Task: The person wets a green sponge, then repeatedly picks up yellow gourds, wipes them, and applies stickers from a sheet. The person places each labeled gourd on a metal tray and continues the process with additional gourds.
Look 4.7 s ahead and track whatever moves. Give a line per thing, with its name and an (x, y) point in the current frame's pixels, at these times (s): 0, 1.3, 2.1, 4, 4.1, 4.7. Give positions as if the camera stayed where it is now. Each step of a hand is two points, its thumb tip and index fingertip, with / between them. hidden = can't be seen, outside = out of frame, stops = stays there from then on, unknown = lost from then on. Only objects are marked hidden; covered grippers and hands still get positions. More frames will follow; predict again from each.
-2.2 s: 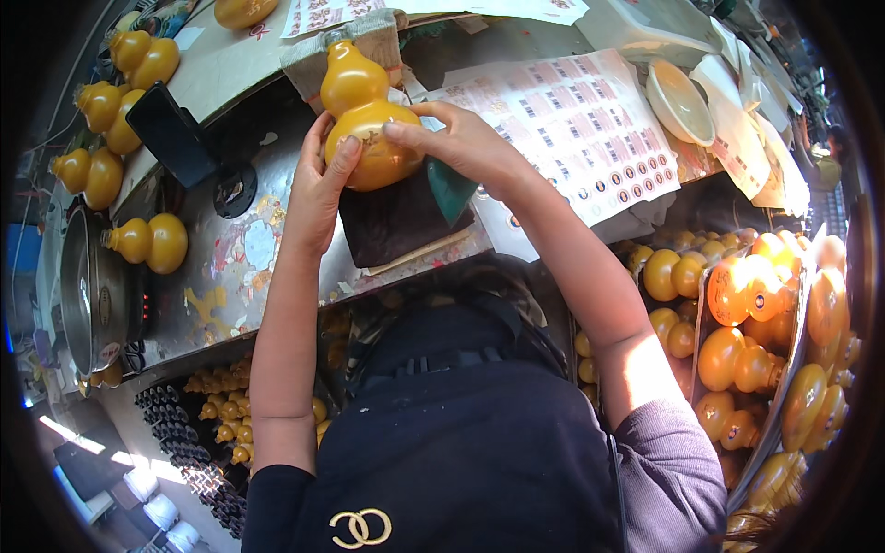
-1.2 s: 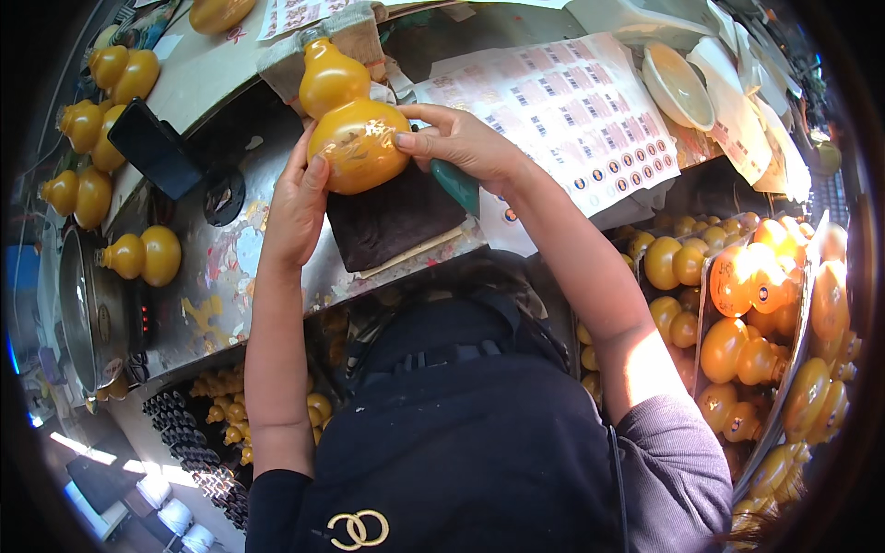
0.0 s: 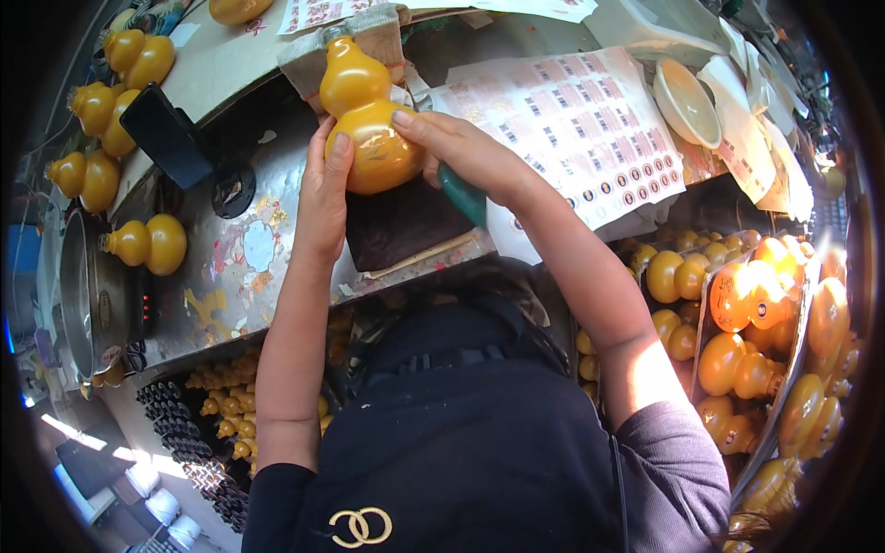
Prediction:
green scraper pad: (463, 195) (461, 192) (398, 113) (458, 139) (447, 141) (393, 179)
left hand: (336, 133)/(344, 114) (346, 122)/(345, 109) (330, 136)/(342, 111) (315, 137)/(332, 112) stops
right hand: (402, 113)/(400, 143) (391, 108)/(394, 144) (395, 117)/(394, 86) (446, 139)/(481, 115) (436, 143)/(472, 118) (417, 200)/(398, 183)

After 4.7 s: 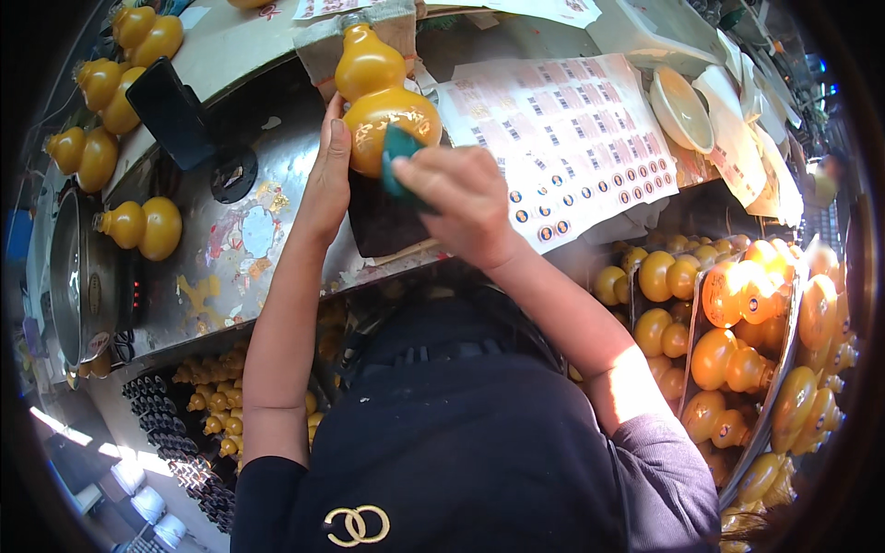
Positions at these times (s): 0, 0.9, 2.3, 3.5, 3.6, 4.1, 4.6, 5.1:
green scraper pad: (404, 163) (393, 92) (538, 111) (518, 93) (491, 72) (434, 63) (463, 117) (460, 118)
small round logo sticker: hidden hidden hidden (428, 51) (391, 51) (368, 68) stops
left hand: (332, 116)/(349, 95) (334, 115)/(352, 97) (387, 160)/(334, 94) (341, 81)/(346, 72) (345, 79)/(352, 69) (356, 66)/(353, 58) (359, 74)/(354, 64) (352, 70)/(354, 60)
right hand: (425, 186)/(410, 166) (389, 93)/(379, 61) (575, 89)/(554, 95) (445, 53)/(451, 52) (407, 49)/(414, 43) (367, 26)/(388, 23) (383, 63)/(394, 85) (380, 64)/(387, 83)

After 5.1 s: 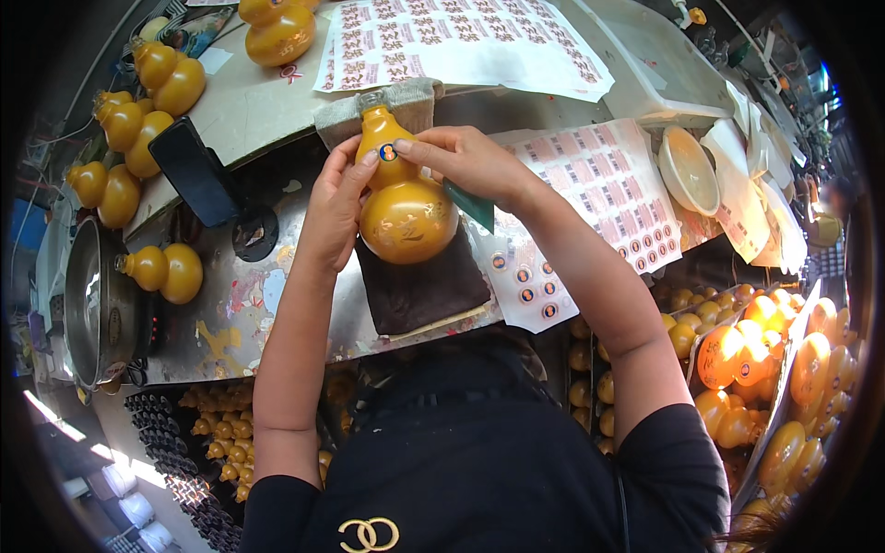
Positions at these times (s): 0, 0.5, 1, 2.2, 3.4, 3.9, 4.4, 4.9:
green scraper pad: (473, 205) (466, 196) (467, 200) (467, 197) (461, 202) (461, 196) (432, 127) (399, 184)
left hand: (371, 153)/(373, 137) (379, 157)/(376, 137) (374, 150)/(376, 136) (370, 136)/(380, 133) (367, 139)/(389, 140) (357, 141)/(389, 140) (389, 172)/(392, 143) (367, 145)/(392, 140)
right hand: (399, 150)/(405, 161) (393, 144)/(407, 159) (394, 147)/(402, 156) (395, 137)/(406, 157) (391, 141)/(400, 147) (399, 131)/(396, 147) (443, 131)/(430, 116) (432, 182)/(408, 176)

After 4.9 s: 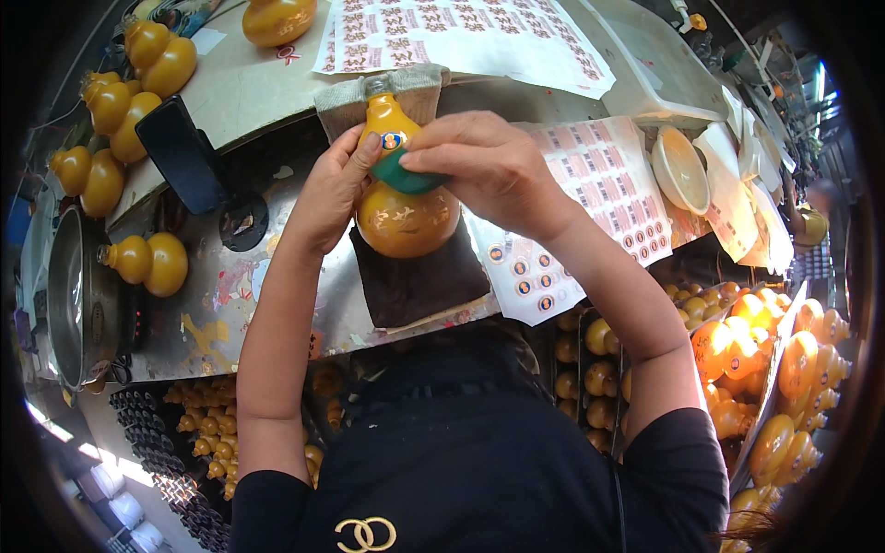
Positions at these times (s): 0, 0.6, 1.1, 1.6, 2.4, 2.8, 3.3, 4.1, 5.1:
yellow gourd-shaped bottle: (401, 188) (403, 190) (405, 186) (407, 187) (404, 187) (411, 188) (249, 127) outside outside
green scraper pad: (407, 171) (419, 169) (409, 105) (437, 98) (472, 138) (489, 158) (533, 233) (544, 246) (544, 268)
yellow gourd-shaped bottle: (162, 58) (162, 58) (162, 58) (162, 58) (162, 58) (162, 58) (162, 58) (162, 58) (132, 34)
left hand: (371, 130)/(393, 126) (365, 132)/(391, 124) (382, 146)/(393, 126) (377, 121)/(398, 126) (362, 144)/(385, 131) (366, 119)/(389, 125) (217, 64)/(220, 35) outside unknown
right hand: (440, 171)/(418, 163) (453, 169)/(426, 166) (409, 100)/(406, 75) (429, 97)/(438, 87) (413, 126)/(396, 104) (485, 171)/(483, 147) (543, 228)/(539, 211) (549, 240)/(551, 224) (557, 261)/(558, 249)

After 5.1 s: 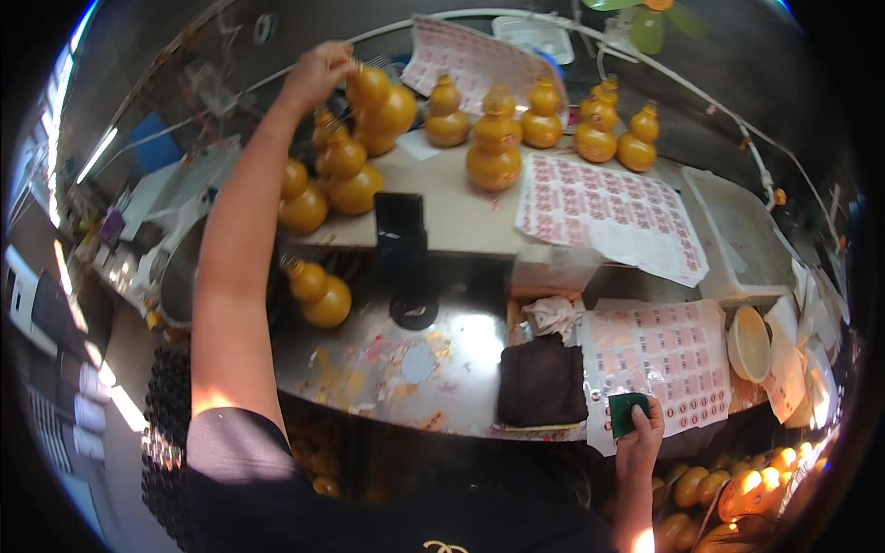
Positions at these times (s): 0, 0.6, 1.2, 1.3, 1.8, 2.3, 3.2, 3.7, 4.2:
green scraper pad: (628, 413) (604, 405) (605, 412) (607, 414) (613, 418) (598, 433) (581, 399) (657, 466) (706, 402)
yellow gourd-shaped bottle: (380, 105) (215, 231) (217, 246) (215, 249) (188, 269) (283, 267) (550, 318) (537, 318) (530, 319)
left hand: (357, 68)/(356, 62) (194, 209)/(193, 200) (215, 250)/(213, 247) (213, 246)/(210, 243) (177, 237)/(171, 232) (227, 195)/(235, 193) (536, 374)/(547, 316) (545, 366)/(547, 309) (540, 367)/(536, 308)
right hand: (639, 409)/(642, 401) (615, 400)/(616, 386) (617, 408)/(617, 396) (619, 409)/(619, 396) (628, 410)/(623, 400) (604, 387)/(596, 393) (567, 352)/(583, 320) (681, 435)/(680, 435) (725, 380)/(726, 379)

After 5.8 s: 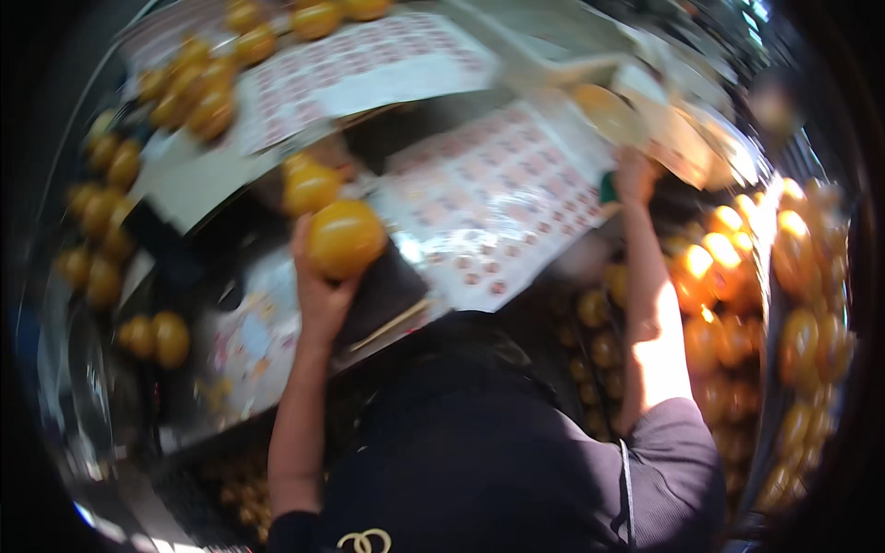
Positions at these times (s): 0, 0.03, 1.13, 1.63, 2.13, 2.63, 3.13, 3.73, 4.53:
green scraper pad: (608, 188) (607, 186) (414, 254) (427, 267) (427, 271) (426, 276) (425, 277) (419, 280) (397, 232)
left hand: (359, 267)/(304, 220) (361, 267)/(306, 219) (325, 249)/(300, 221) (329, 250)/(304, 220) stops
right hand: (617, 150)/(617, 149) (620, 148)/(622, 147) (342, 236)/(342, 193) (352, 240)/(356, 213) (354, 243)/(357, 216) (353, 246)/(357, 218) (352, 248)/(361, 217) (347, 242)/(361, 225) (418, 196)/(393, 202)

